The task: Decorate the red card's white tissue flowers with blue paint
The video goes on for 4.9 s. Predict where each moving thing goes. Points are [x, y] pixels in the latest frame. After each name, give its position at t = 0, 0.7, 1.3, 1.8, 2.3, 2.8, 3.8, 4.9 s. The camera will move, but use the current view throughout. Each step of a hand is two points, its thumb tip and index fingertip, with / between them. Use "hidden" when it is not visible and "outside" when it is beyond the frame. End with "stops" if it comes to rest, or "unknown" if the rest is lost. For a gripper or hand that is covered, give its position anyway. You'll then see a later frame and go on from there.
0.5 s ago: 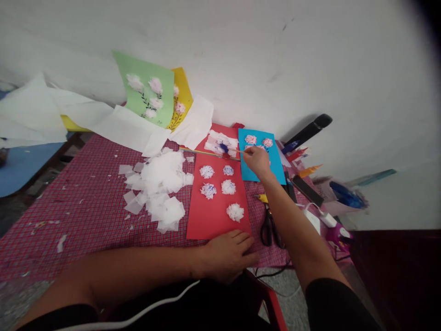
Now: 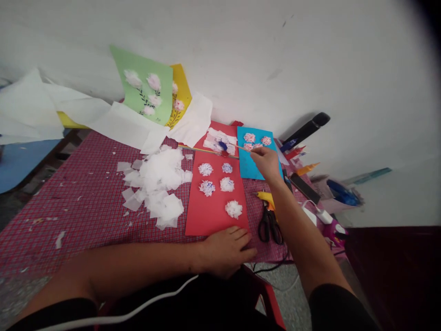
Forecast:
thin wooden paint stick: [240, 147] [241, 186] [239, 185] [243, 181] [241, 188] [239, 189] [243, 192] [245, 192]
right hand: [253, 155]/[249, 154] [249, 190]/[247, 190] [247, 188]/[245, 189] [251, 186]/[249, 186] [250, 192]/[247, 191] [247, 191]/[245, 191] [253, 196]/[249, 196] [256, 197]/[253, 195]

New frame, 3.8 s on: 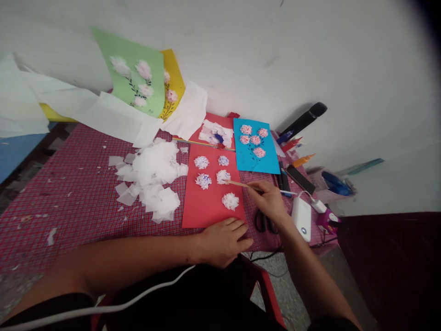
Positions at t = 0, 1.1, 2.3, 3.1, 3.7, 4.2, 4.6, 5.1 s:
thin wooden paint stick: [239, 184] [241, 184] [237, 143] [244, 152] [242, 180] [241, 176] [245, 178] [245, 183]
right hand: [249, 188]/[246, 188] [253, 189]/[249, 187] [246, 147]/[242, 147] [254, 158]/[252, 157] [254, 188]/[248, 188] [250, 184]/[245, 183] [254, 186]/[249, 185] [255, 191]/[251, 191]

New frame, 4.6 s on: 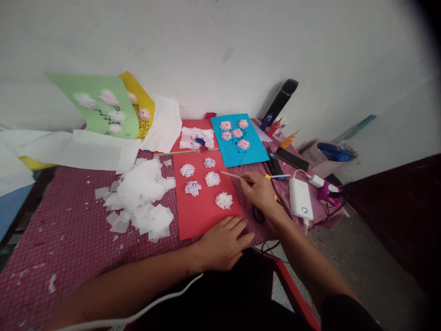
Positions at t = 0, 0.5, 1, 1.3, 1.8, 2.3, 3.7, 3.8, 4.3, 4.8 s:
thin wooden paint stick: [232, 175] [233, 180] [235, 185] [233, 183] [232, 182] [233, 184] [226, 178] [226, 178] [225, 177] [223, 175]
right hand: [243, 180]/[238, 181] [245, 185]/[241, 186] [247, 191]/[242, 190] [246, 190]/[241, 189] [245, 190]/[239, 189] [246, 191]/[241, 190] [235, 174]/[237, 174] stops

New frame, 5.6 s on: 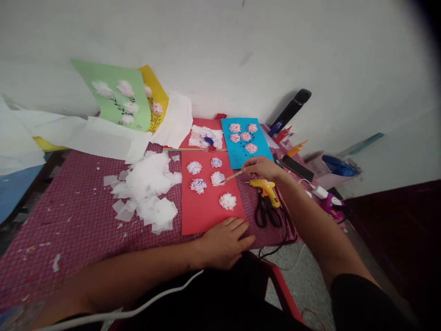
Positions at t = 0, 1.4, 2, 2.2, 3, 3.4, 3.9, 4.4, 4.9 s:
thin wooden paint stick: [234, 176] [226, 142] [223, 141] [230, 140] [236, 178] [236, 176] [233, 174] [231, 175] [226, 177]
left hand: [243, 256]/[253, 238] [243, 256]/[254, 238] [243, 255]/[254, 238] [243, 255]/[254, 238] [242, 256]/[254, 238] [242, 256]/[254, 238] [244, 257]/[254, 238] [210, 191]/[213, 179] [201, 189]/[204, 177]
right hand: [243, 171]/[244, 171] [235, 142]/[235, 144] [233, 142]/[232, 144] [239, 144]/[241, 145] [248, 173]/[247, 174] [246, 172]/[247, 173] [243, 170]/[243, 171] [242, 170]/[241, 172] [236, 171]/[237, 174]

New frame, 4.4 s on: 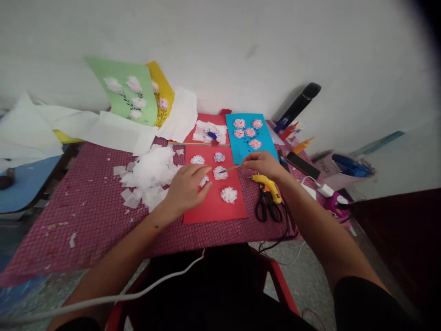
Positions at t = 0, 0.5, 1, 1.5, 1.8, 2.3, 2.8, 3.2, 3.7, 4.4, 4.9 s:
thin wooden paint stick: [232, 169] [227, 171] [227, 172] [230, 162] [233, 162] [232, 167] [233, 164] [233, 165] [231, 140] [224, 134] [232, 144]
left hand: [210, 183]/[214, 172] [203, 181]/[206, 170] [202, 181]/[205, 170] [202, 181]/[205, 169] [202, 181]/[205, 169] [202, 180]/[205, 168] [201, 179]/[203, 167] [200, 178]/[203, 165] [200, 178]/[203, 165] [199, 178]/[202, 165] [198, 177]/[200, 163]
right hand: [244, 165]/[243, 167] [238, 166]/[238, 168] [237, 166]/[238, 168] [241, 160]/[242, 162] [243, 160]/[244, 163] [245, 163]/[245, 165] [245, 162]/[244, 164] [244, 162]/[243, 165] [242, 139]/[239, 142] [233, 135]/[229, 135] [244, 142]/[240, 144]

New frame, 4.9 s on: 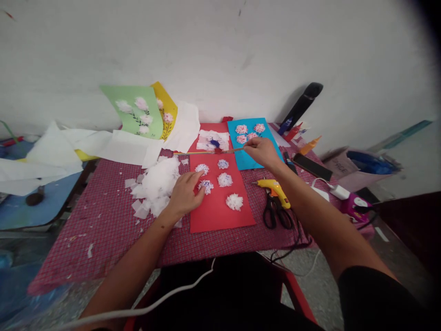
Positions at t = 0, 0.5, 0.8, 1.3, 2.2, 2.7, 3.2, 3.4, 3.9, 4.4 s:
thin wooden paint stick: [234, 151] [233, 172] [236, 171] [235, 172] [231, 174] [237, 171] [237, 172] [232, 173] stops
right hand: [246, 148]/[243, 150] [247, 168]/[244, 170] [250, 167]/[247, 170] [249, 168]/[246, 170] stops

